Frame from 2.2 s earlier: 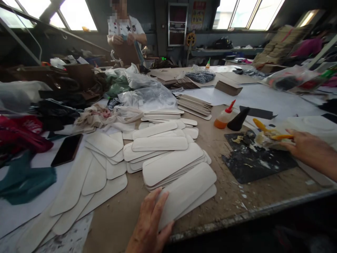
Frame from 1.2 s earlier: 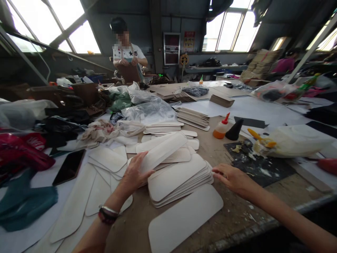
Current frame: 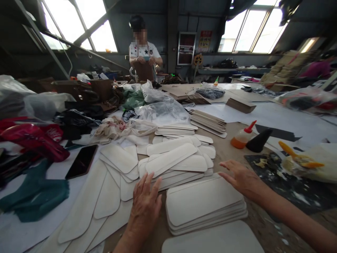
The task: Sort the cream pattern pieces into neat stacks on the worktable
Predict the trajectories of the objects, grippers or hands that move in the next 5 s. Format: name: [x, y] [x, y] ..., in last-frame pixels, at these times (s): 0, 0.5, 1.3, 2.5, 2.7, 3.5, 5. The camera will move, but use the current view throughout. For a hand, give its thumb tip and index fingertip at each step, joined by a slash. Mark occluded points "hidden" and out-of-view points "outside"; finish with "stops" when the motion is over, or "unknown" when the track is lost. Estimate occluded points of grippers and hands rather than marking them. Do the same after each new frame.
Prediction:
long cream pattern piece: [171, 159] [173, 157] [172, 139] hidden hidden hidden hidden
stack of narrow cream pieces: [178, 169] [176, 165] [173, 145] [176, 158] [175, 158] [167, 145] [175, 135]
left hand: [156, 195]/[162, 179] [155, 179]/[164, 165] [159, 148]/[161, 141] [168, 180]/[164, 154] [168, 178]/[165, 153] [167, 176]/[165, 167] [165, 176]/[165, 157]
right hand: [220, 173]/[219, 167] [195, 182]/[186, 158] [186, 144]/[184, 140] [193, 178]/[178, 157] [189, 172]/[179, 156] [184, 150]/[184, 145] [189, 140]/[190, 135]

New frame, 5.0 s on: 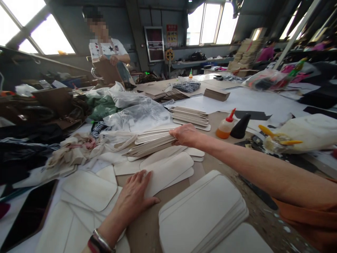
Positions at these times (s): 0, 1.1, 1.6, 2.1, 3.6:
stack of narrow cream pieces: [155, 143] [182, 135] [195, 131] [209, 126] [174, 172]
left hand: [154, 194]/[150, 171] [149, 185]/[150, 173] [148, 192]/[152, 174] [139, 174]/[148, 170] [164, 182]/[164, 165]
right hand: [173, 145]/[173, 138] [203, 142]/[207, 135] [216, 139]/[219, 133] [233, 138]/[234, 125] [197, 153]/[199, 163]

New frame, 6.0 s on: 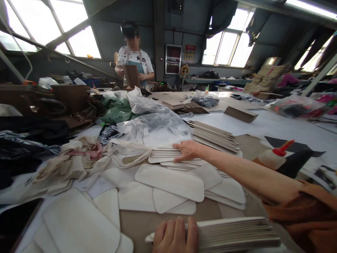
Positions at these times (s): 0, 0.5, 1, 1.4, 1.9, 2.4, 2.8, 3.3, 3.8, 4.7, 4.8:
stack of narrow cream pieces: hidden hidden [216, 237] [220, 237] [216, 234] [215, 241] [213, 240] [212, 240] [213, 241] [214, 243] [213, 240]
small bunch of narrow cream pieces: [171, 153] [170, 146] [173, 140] [179, 201] [206, 230] hidden hidden hidden hidden hidden hidden
loose bunch of cream pieces: [171, 184] [171, 184] [171, 184] [171, 184] [171, 184] [166, 182] [170, 176] [194, 172] [191, 168] [194, 151] [194, 147]
right hand: [174, 162]/[173, 146] [174, 149]/[177, 145] [181, 142]/[183, 139] [200, 198]/[202, 191] [193, 200]/[194, 197] [193, 204]/[171, 180] [188, 179]/[178, 173] [205, 192]/[197, 163] [205, 185]/[196, 163] [204, 156]/[205, 151] [206, 157]/[207, 152]

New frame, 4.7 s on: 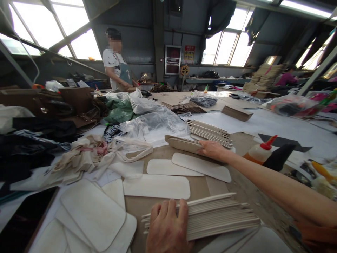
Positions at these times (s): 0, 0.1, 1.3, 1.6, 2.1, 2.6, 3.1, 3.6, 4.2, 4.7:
stack of narrow cream pieces: [203, 218] [202, 215] [196, 207] [195, 208] [198, 210] [201, 211] [206, 217] [208, 214] [198, 215] [199, 209]
loose bunch of cream pieces: [190, 146] [190, 142] [199, 191] hidden hidden hidden hidden hidden hidden hidden
rounded cream pattern piece: [201, 167] [201, 167] [201, 167] [201, 167] [194, 164] [173, 153] [156, 181] [157, 172] hidden hidden
rounded cream pattern piece: [171, 167] [171, 167] [171, 167] [171, 167] [171, 167] [162, 149] [134, 183] [136, 175] hidden hidden
long cream pattern piece: [156, 186] [156, 186] [156, 186] [156, 186] [156, 186] [156, 186] [138, 196] [144, 177] [168, 207] hidden
left hand: [189, 230]/[185, 202] [190, 232]/[185, 202] [195, 228]/[185, 187] [189, 223]/[182, 188] [190, 225]/[184, 190] [194, 228]/[183, 189] [197, 226]/[186, 195] [201, 230]/[186, 194] [194, 236]/[186, 196] [189, 230]/[186, 195]
right hand: [199, 150]/[200, 146] [200, 151]/[202, 147] [213, 179]/[209, 176] [226, 169]/[214, 173] [196, 178]/[192, 162] [192, 160]/[191, 160] [168, 194]/[168, 179] [173, 171]/[173, 170] [205, 187]/[198, 186] [228, 170]/[214, 174]

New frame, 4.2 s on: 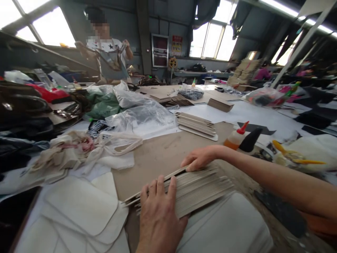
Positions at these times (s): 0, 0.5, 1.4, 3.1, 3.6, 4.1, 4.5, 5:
stack of narrow cream pieces: [184, 193] [184, 188] [177, 188] [169, 183] [155, 196] outside hidden hidden
left hand: [181, 209]/[174, 178] [176, 205]/[173, 177] [162, 215]/[149, 177] [164, 217]/[154, 172] [160, 234]/[147, 183] unknown
right hand: [190, 169]/[184, 170] [208, 153]/[198, 159] [199, 174]/[194, 161] unknown

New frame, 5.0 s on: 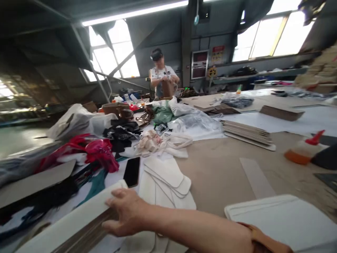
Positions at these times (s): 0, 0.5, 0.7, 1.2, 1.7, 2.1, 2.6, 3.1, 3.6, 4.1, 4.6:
stack of narrow cream pieces: [74, 226] [64, 244] stops
bunch of long cream pieces: [163, 188] [161, 205] [161, 205] [168, 199] [197, 207] [203, 212] [199, 226] [200, 221] [186, 235] [185, 194] [190, 198]
pair of long cream pieces: hidden outside outside outside outside [173, 244] outside outside outside hidden hidden
right hand: [100, 233]/[103, 205] [164, 193]/[168, 174] [166, 189]/[168, 176] [186, 183]/[185, 183] [179, 180]/[188, 193] [192, 183]/[190, 185] [193, 192]/[193, 190] [199, 186]/[198, 185] [191, 223]/[189, 223] [203, 168]/[202, 168] [200, 165]/[197, 174]

